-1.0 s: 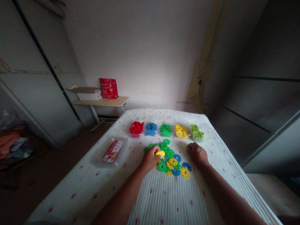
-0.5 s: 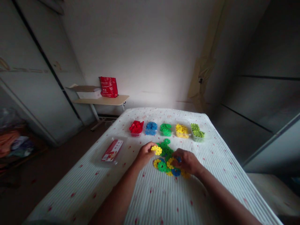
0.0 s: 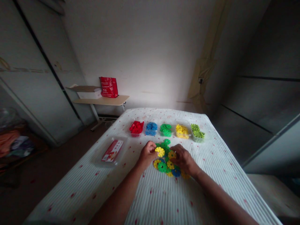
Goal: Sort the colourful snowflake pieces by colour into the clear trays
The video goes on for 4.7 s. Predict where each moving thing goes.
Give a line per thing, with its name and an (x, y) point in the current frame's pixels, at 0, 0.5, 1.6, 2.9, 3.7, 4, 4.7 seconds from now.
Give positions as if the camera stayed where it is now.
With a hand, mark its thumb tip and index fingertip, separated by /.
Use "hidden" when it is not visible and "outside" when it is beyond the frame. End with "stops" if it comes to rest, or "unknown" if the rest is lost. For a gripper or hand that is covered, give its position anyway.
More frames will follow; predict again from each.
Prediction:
green snowflake piece: (167, 142) (167, 142) (167, 142) (167, 142) (172, 142) (175, 144) (169, 149)
left hand: (158, 153)/(156, 148) (162, 155)/(160, 153) (143, 145)/(145, 145) (140, 147)/(143, 146) stops
right hand: (172, 159)/(169, 151) (169, 156)/(167, 152) (184, 146)/(182, 147) (173, 141)/(168, 137) (175, 145)/(175, 144) (177, 147)/(177, 146) (172, 153)/(168, 148)

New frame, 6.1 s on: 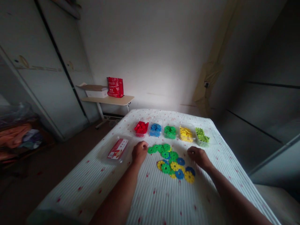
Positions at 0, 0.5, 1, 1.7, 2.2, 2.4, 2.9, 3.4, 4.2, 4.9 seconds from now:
yellow snowflake piece: (160, 164) (160, 164) (161, 162) (170, 159) (174, 164) (174, 165) (172, 167) (167, 160) (169, 160) (173, 158)
yellow snowflake piece: (174, 166) (174, 166) (174, 166) (174, 166) (176, 167) (176, 167) (173, 167) (167, 161) (169, 161) (173, 158)
yellow snowflake piece: (189, 177) (189, 177) (189, 177) (189, 177) (189, 177) (189, 177) (189, 177) (189, 177) (173, 160) (173, 158)
left hand: (145, 147)/(147, 146) (159, 162)/(162, 161) (159, 168)/(163, 161) (169, 161)/(173, 158) (174, 166)/(177, 165) (173, 166)/(177, 166) (170, 171)/(173, 165) (165, 162)/(166, 160) (166, 162)/(169, 160) (163, 157)/(165, 154)
right hand: (190, 153)/(188, 155) (191, 156)/(189, 158) (191, 156)/(189, 157) (190, 156)/(189, 157) (191, 155)/(189, 157) (191, 156)/(189, 158) (191, 174)/(192, 172) (193, 176)/(193, 175) (175, 161)/(174, 162) (176, 158)/(178, 161)

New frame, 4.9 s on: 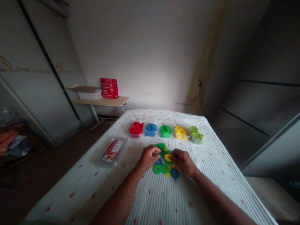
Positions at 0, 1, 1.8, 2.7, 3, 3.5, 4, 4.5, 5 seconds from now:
blue snowflake piece: hidden (184, 167) (177, 159) (175, 171) (175, 172) (169, 154) hidden hidden hidden
blue snowflake piece: (176, 160) (176, 160) (176, 159) (175, 171) (175, 172) (169, 154) hidden hidden hidden
blue snowflake piece: (174, 173) (174, 173) (174, 173) (174, 173) (175, 173) (169, 154) hidden hidden hidden
left hand: (158, 157)/(160, 153) (144, 148)/(147, 147) stops
right hand: (170, 157)/(173, 160) (186, 169)/(183, 161) (176, 161)/(176, 158) (178, 178)/(171, 171) (177, 180)/(172, 171) (171, 161)/(167, 154) (155, 127)/(155, 121) (165, 145)/(163, 141) (162, 149)/(160, 144)

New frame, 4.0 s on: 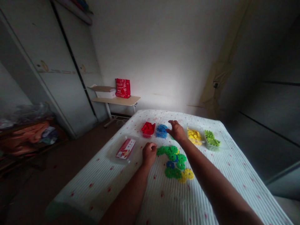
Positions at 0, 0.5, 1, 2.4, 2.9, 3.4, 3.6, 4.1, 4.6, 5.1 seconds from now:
green snowflake piece: (173, 149) (173, 149) (173, 149) (178, 148) (180, 156) (179, 156) (182, 147) (184, 156) (183, 141) hidden
right hand: (168, 129)/(168, 122) (178, 148)/(176, 143) (174, 152)/(172, 146) (178, 150)/(179, 146) (181, 161)/(179, 153) (180, 160)/(180, 154) (182, 152)/(181, 147) (186, 162)/(184, 155) (184, 144)/(183, 140) (184, 141)/(182, 138)

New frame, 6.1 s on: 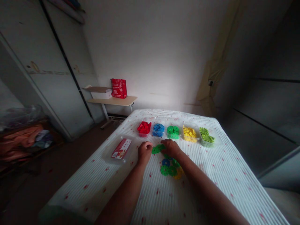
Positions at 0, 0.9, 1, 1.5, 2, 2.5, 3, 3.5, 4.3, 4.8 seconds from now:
green snowflake piece: (162, 148) (159, 148) (159, 148) (173, 130) hidden hidden hidden hidden hidden hidden
yellow snowflake piece: (171, 149) (171, 149) (171, 149) (171, 149) (171, 149) (171, 149) (171, 149) (171, 149) (173, 148) (181, 152)
left hand: (150, 146)/(153, 145) (150, 146)/(152, 145) (150, 146)/(152, 145) (150, 146)/(153, 145) (168, 158)/(174, 155) (164, 156)/(168, 154) (166, 152)/(169, 149) (173, 152)/(171, 148) (171, 150)/(172, 148) (176, 151)/(178, 148)
right hand: (163, 150)/(161, 143) (160, 152)/(158, 148) (161, 152)/(159, 147) (173, 131)/(172, 126) (190, 151)/(189, 153) (190, 151)/(188, 153) (189, 151)/(189, 153) (190, 151)/(188, 153) (190, 150)/(188, 152) (185, 151)/(183, 150)

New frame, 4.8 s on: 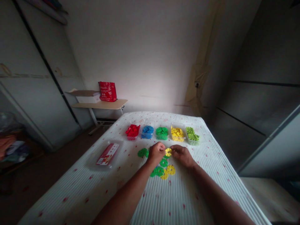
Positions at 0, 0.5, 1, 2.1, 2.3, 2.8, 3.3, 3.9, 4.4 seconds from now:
yellow snowflake piece: (168, 152) (171, 167) (179, 134) hidden hidden hidden hidden hidden hidden
yellow snowflake piece: (171, 169) (171, 169) (179, 134) hidden hidden hidden hidden hidden hidden
green snowflake piece: hidden (160, 149) (160, 149) (160, 149) (160, 149) (153, 147) (154, 149) (164, 138) hidden
green snowflake piece: hidden (152, 150) (152, 150) (152, 150) (152, 150) (152, 150) (152, 150) (164, 138) hidden
left hand: (163, 152)/(165, 149) (143, 146)/(145, 146) (141, 147)/(143, 147) (138, 147)/(140, 147) stops
right hand: (172, 151)/(170, 150) (177, 171)/(172, 169) (181, 138)/(180, 138) (165, 147)/(164, 146) (160, 150)/(160, 148) (156, 148)/(151, 145) (156, 150)/(154, 149) (166, 142)/(163, 142) (168, 157)/(165, 154)

